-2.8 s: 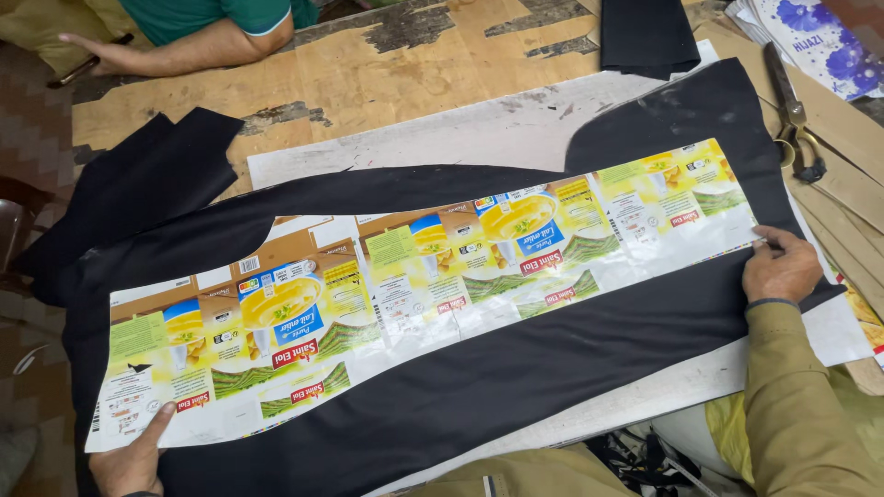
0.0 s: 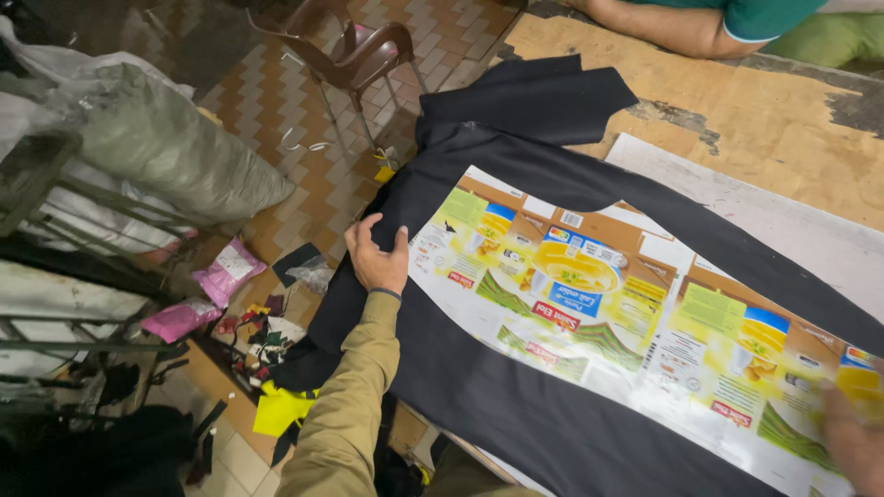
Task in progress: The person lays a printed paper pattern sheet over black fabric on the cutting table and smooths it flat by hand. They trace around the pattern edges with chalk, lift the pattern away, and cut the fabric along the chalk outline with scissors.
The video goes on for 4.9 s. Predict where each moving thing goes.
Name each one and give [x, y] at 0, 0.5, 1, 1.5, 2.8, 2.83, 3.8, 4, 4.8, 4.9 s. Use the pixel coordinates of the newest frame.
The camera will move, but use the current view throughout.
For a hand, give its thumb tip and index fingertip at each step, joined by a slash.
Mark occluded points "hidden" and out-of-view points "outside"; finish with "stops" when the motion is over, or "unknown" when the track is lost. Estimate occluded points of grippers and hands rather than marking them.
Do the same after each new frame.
large black fabric sheet: [608, 442] [492, 385] [492, 385] [404, 340] [587, 438] outside stops
chalk-marked black trouser panel: [525, 104] [547, 115] [555, 95] [540, 97] stops
left hand: [408, 222]/[379, 204] [472, 114]/[464, 90] [489, 31]/outside [434, 144]/[445, 149] [486, 155]/[493, 118] [487, 151]/[492, 113] [464, 358]/[476, 324] [477, 373]/[482, 327] outside/[575, 406] outside/[644, 475]

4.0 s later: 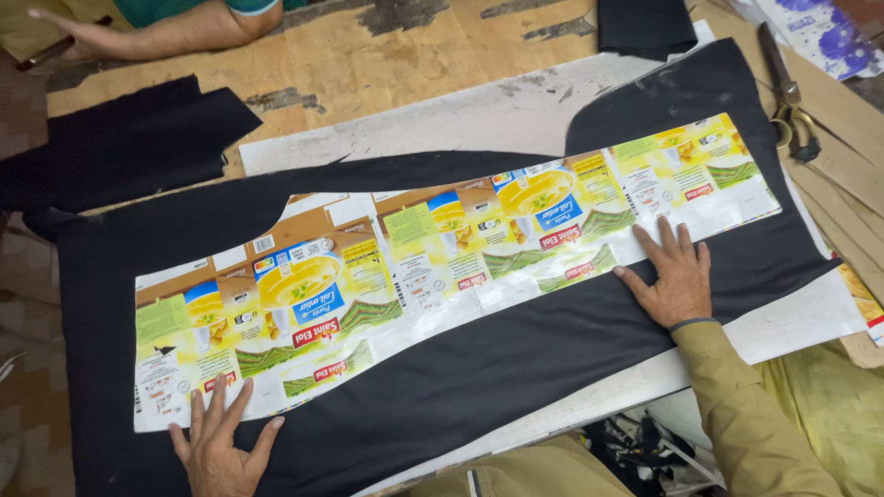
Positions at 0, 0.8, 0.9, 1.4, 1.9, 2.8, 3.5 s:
large black fabric sheet: [477, 359] [477, 359] [477, 359] [477, 359] [471, 332] [513, 334] [479, 354]
left hand: [279, 420]/[248, 384] [400, 452]/[343, 374] [450, 460]/[419, 369] [453, 477]/[471, 449] outside outside [310, 407]/[289, 377]
right hand: [617, 274]/[637, 230] [690, 282]/[760, 250] [635, 300]/[672, 241] [594, 445]/[539, 378] outside/[312, 482] outside [592, 285]/[611, 247]

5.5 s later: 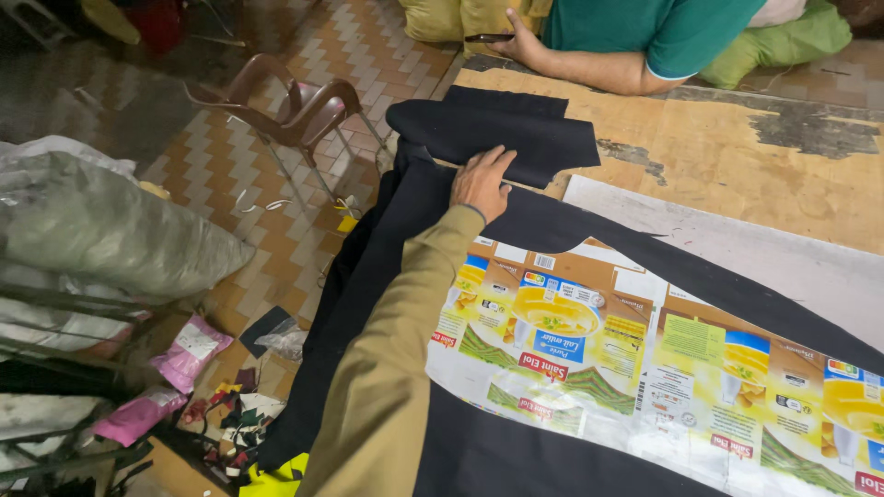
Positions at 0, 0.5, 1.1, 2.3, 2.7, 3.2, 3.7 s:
chalk-marked black trouser panel: [500, 133] [506, 105] [654, 411] [732, 485] [726, 486] [703, 495] outside
left hand: [511, 186]/[518, 143] [504, 90]/[526, 68] [585, 308]/[605, 291] outside outside/[566, 490] outside/[622, 477] outside/[638, 496]

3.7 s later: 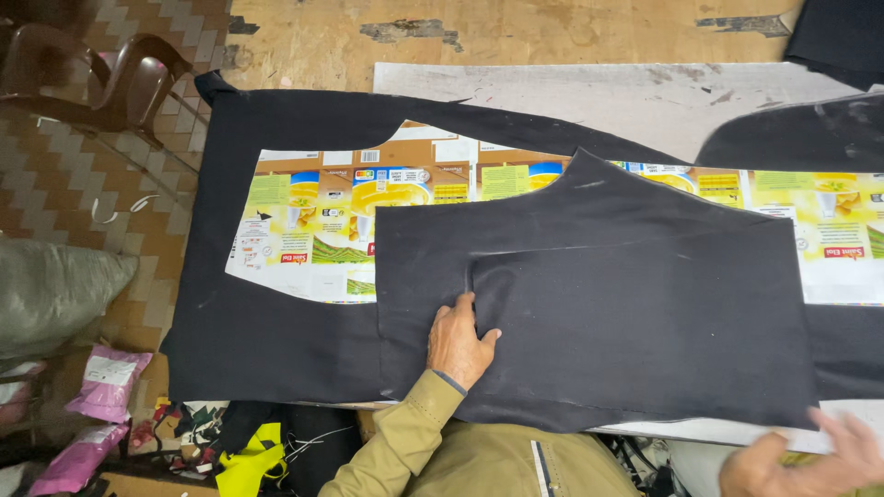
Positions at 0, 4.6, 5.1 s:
chalk-marked black trouser panel: [594, 297] [525, 247] [524, 245]
left hand: [497, 333]/[473, 308] [311, 176]/[294, 162] [415, 124]/[393, 114]

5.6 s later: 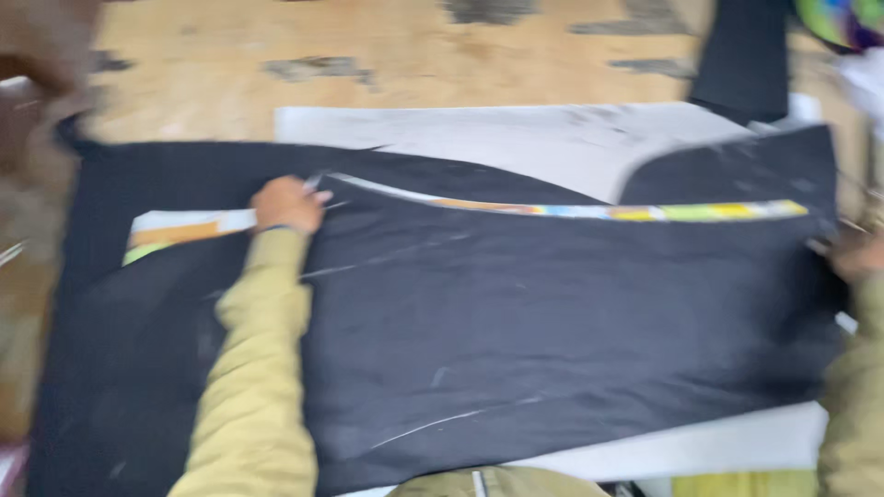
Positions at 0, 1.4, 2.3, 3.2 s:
chalk-marked black trouser panel: [463, 304] [559, 300] [562, 314] [553, 317]
left hand: [337, 188]/[311, 191] [568, 324]/[530, 275] [567, 336]/[529, 298] [549, 338]/[514, 304]
right hand: [807, 242]/[845, 233] outside outside [876, 341]/outside

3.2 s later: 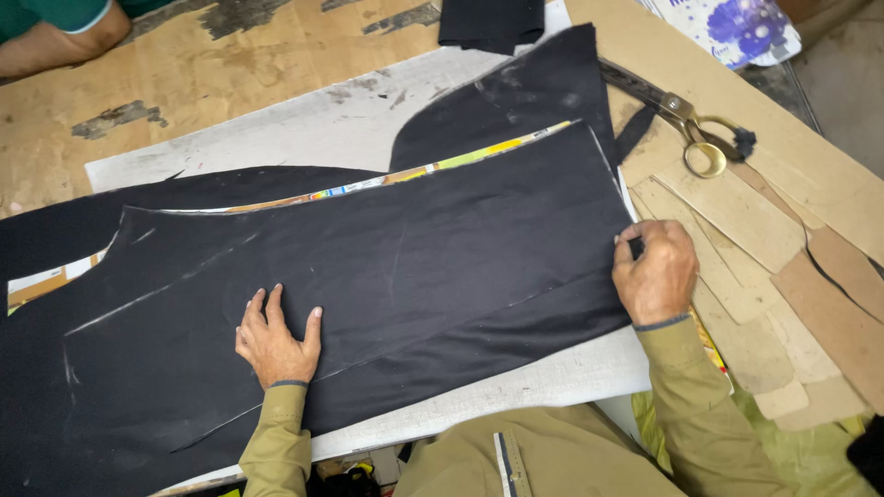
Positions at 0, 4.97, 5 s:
chalk-marked black trouser panel: [331, 290] [290, 288] [287, 291]
left hand: [318, 311]/[276, 288] [103, 206]/[90, 198] [105, 207]/[92, 197]
right hand: [614, 244]/[622, 235] [558, 234]/[553, 227] [570, 236]/[565, 229]

